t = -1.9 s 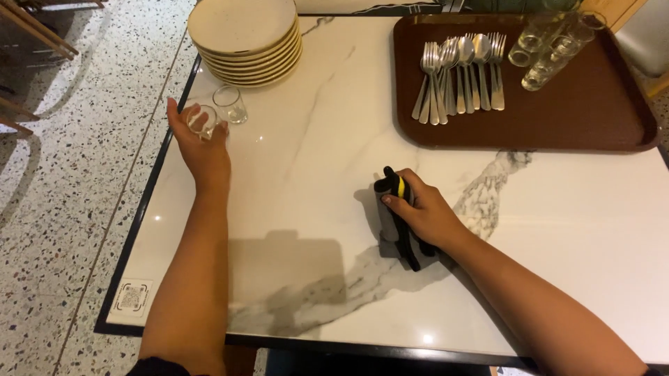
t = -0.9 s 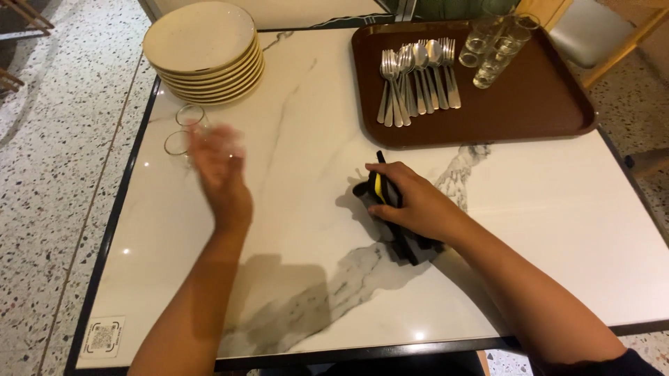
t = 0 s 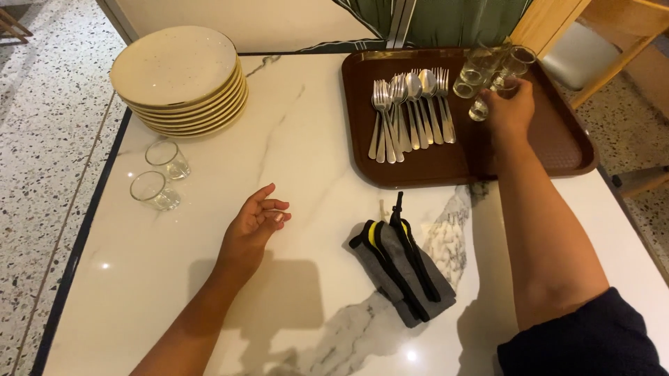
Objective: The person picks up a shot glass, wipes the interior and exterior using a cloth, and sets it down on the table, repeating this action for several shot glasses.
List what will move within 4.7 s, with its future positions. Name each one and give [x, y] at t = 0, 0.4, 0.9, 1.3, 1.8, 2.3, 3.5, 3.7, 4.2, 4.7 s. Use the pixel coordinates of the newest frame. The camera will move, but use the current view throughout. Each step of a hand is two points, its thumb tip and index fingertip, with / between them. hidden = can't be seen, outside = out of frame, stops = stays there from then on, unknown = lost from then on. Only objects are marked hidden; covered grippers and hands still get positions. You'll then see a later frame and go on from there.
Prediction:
gray and yellow cloth with black trim: [406, 269] [406, 269] [406, 269] [356, 244] [326, 238] [342, 236] [342, 241] [359, 240] [337, 256] [339, 257]
clear shot glass: [506, 81] [516, 73] [350, 193] [300, 208] [317, 229] [337, 254] [336, 255] [344, 245] [314, 249] [322, 241]
left hand: [279, 219]/[273, 189] [271, 211]/[271, 186] [330, 202]/[328, 167] [279, 179]/[296, 179] [332, 222]/[340, 217] [328, 214]/[348, 214] [322, 222]/[353, 219] [361, 255]/[357, 226] [301, 209]/[323, 223] [303, 210]/[322, 227]
right hand: [483, 89]/[507, 83] [499, 74]/[522, 68] [336, 203]/[359, 161] [348, 261]/[355, 210] [334, 257]/[334, 231] [347, 239]/[357, 192] [353, 236]/[350, 198] [364, 210]/[363, 196] [339, 256]/[345, 238] [334, 254]/[336, 240]

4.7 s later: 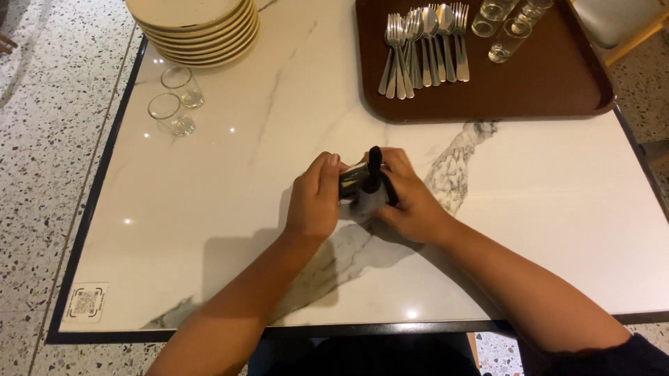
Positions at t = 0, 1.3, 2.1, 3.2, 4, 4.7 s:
clear shot glass: [352, 179] [350, 184] [351, 173] [349, 177] [342, 174] [355, 207]
left hand: [329, 155]/[347, 175] [351, 156]/[354, 162] [361, 175]/[349, 163] [343, 153]/[347, 159] [327, 144]/[343, 167] [353, 175]/[369, 190]
right hand: [359, 201]/[362, 188] [364, 203]/[374, 156] [374, 182]/[369, 178] [372, 200]/[379, 186] [373, 185]/[379, 188] [391, 189]/[387, 178]

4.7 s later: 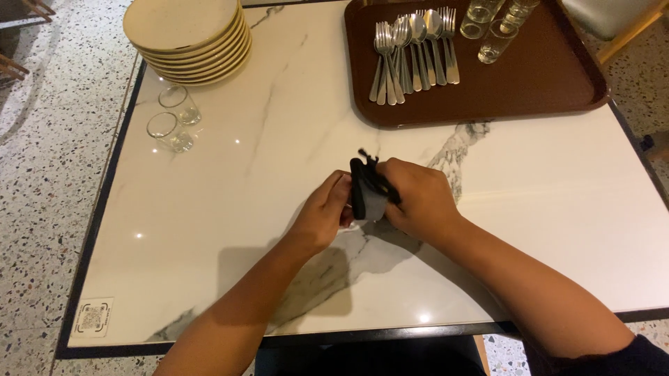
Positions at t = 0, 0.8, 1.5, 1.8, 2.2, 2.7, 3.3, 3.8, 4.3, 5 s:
gray and yellow cloth with black trim: [370, 191] [380, 179] [387, 187] [365, 196] [387, 182] [381, 186] [397, 203] [391, 158] [360, 197] [366, 213]
clear shot glass: [349, 209] [349, 184] [351, 191] [345, 203] [349, 186] [348, 184] [357, 186] [337, 177] [344, 215] [347, 211]
left hand: [345, 177]/[362, 191] [354, 192]/[353, 165] [363, 203]/[362, 178] [338, 176]/[356, 187] [356, 204]/[357, 168] [354, 193]/[358, 173] [360, 206]/[352, 164] [337, 173]/[333, 150] [331, 180]/[348, 205] [335, 185]/[339, 194]
right hand: [383, 189]/[379, 178] [366, 177]/[370, 175] [374, 183]/[376, 194] [375, 180]/[385, 185] [379, 177]/[386, 179] [371, 181]/[375, 177] [372, 185]/[357, 186] [394, 146]/[405, 116] [359, 193]/[361, 167] [352, 194]/[357, 189]

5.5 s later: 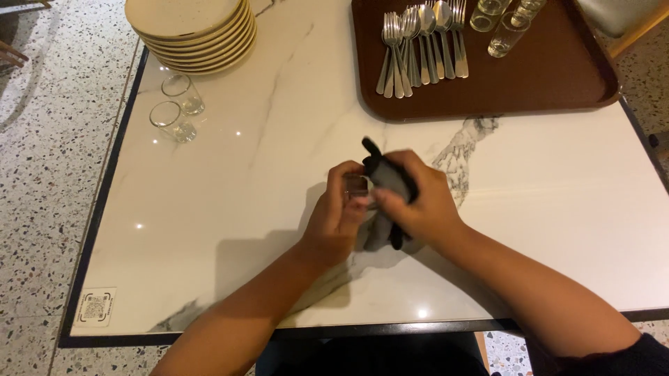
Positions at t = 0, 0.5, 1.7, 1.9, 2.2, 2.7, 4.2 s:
gray and yellow cloth with black trim: [388, 195] [392, 182] [373, 199] [373, 180] [367, 184] [373, 187] [404, 187]
clear shot glass: [359, 192] [364, 184] [350, 191] [331, 175] [220, 130] [154, 141] [142, 138]
left hand: [363, 197]/[363, 170] [365, 180]/[368, 158] [339, 160]/[359, 162] [327, 150]/[332, 141] [224, 109]/[201, 103] [171, 135]/[114, 123] [299, 177]/[302, 153]
right hand: [372, 194]/[383, 157] [384, 183]/[393, 148] [366, 183]/[371, 160] [367, 149]/[369, 158] [358, 155]/[361, 164] [364, 159]/[365, 168] [497, 39]/[533, 7]

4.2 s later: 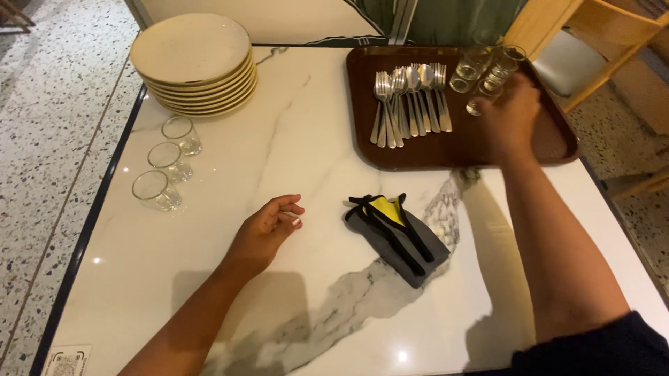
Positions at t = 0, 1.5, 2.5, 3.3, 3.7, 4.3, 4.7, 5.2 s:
gray and yellow cloth with black trim: [397, 236] [356, 220] [374, 232] [350, 226] [336, 253] [346, 241] [362, 231] [363, 226]
clear shot glass: [483, 98] [314, 195] [355, 231] [322, 217] [324, 239] [324, 237] [329, 215] [329, 215]
left hand: [295, 225]/[297, 201] [301, 190]/[312, 184] [372, 251]/[359, 218] [329, 214]/[326, 209] [320, 203]/[331, 232] [321, 203]/[339, 222] [336, 214]/[335, 215] [345, 221]/[333, 205]
right hand: [474, 103]/[502, 80] [346, 251]/[356, 205] [366, 197]/[365, 214] [342, 240]/[345, 221] [338, 256]/[352, 263] [350, 267]/[346, 248] [352, 234]/[349, 219] [353, 231]/[351, 220]

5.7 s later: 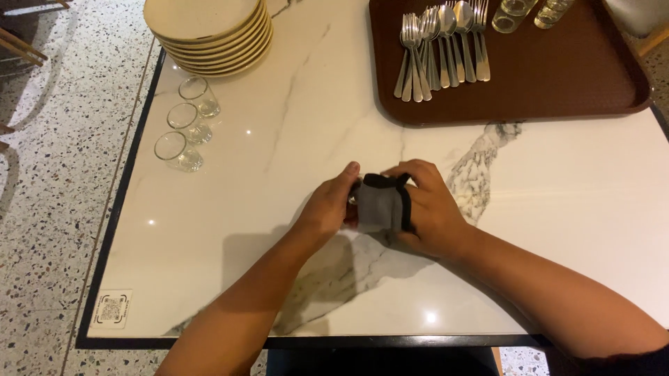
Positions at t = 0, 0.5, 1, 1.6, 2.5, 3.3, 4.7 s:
gray and yellow cloth with black trim: [383, 204] [379, 195] [396, 180] [389, 184] [392, 182] [383, 189] [403, 172]
clear shot glass: [355, 195] [353, 192] [364, 180] [359, 187] [356, 173] [359, 197] [378, 181]
left hand: [356, 164]/[369, 196] [350, 161]/[366, 179] [355, 170]/[366, 169] [350, 165]/[367, 176] [369, 175]/[361, 158] [357, 163]/[369, 181] [375, 191]/[377, 185]
right hand: [377, 215]/[377, 202] [386, 213]/[383, 199] [386, 197]/[392, 183] [383, 203]/[391, 192] [386, 197]/[386, 183] [391, 202]/[382, 152] [403, 172]/[410, 171]

